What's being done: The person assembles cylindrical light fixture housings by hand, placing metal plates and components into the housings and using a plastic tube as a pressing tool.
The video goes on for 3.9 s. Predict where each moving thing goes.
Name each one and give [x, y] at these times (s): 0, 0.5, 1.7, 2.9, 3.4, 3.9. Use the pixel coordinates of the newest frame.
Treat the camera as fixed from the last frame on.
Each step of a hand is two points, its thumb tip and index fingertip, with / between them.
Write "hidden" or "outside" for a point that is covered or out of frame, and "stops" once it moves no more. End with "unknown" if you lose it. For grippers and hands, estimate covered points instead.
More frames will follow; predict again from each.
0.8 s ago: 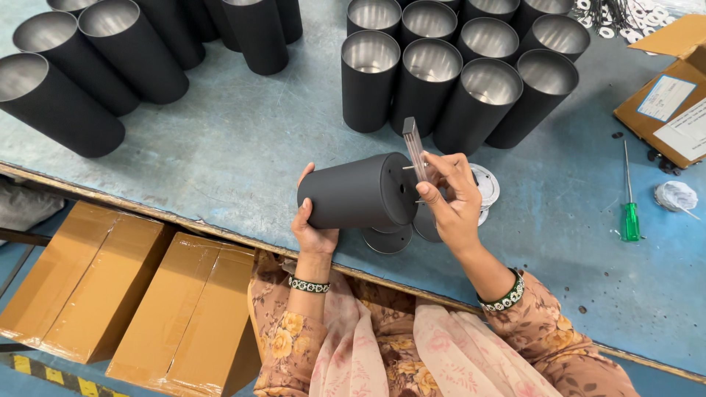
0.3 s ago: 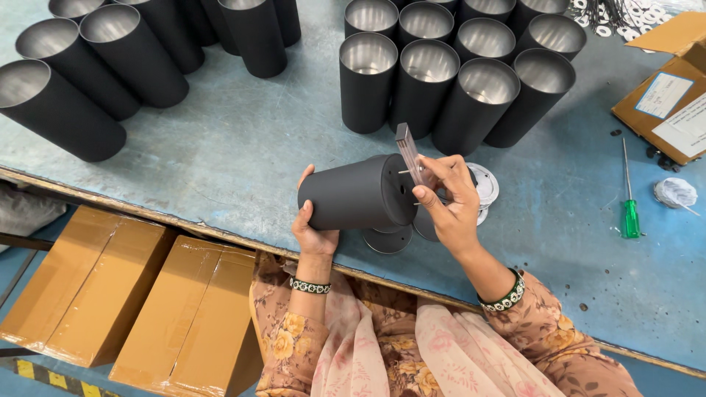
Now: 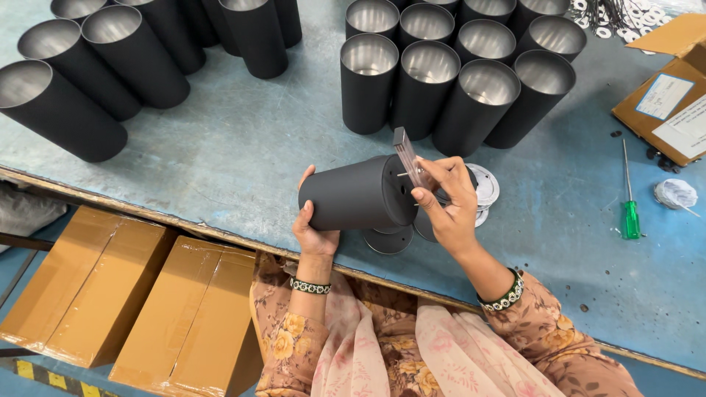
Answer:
black cylindrical housing: [359, 195] [359, 197] [370, 204] [359, 219] [343, 216] [318, 210]
clear plastic tool with pins: [416, 172] [413, 172] [411, 184] [423, 207] [410, 196] [376, 169]
left hand: [309, 202]/[312, 167] [310, 204]/[313, 168] [320, 203]/[320, 170] [325, 241]/[298, 196] [296, 228]/[282, 187] [278, 222]/[251, 194]
right hand: [411, 191]/[420, 160] [410, 189]/[414, 161] [410, 199]/[414, 180] [428, 229]/[419, 199] [414, 190]/[416, 198] [380, 182]/[372, 162]

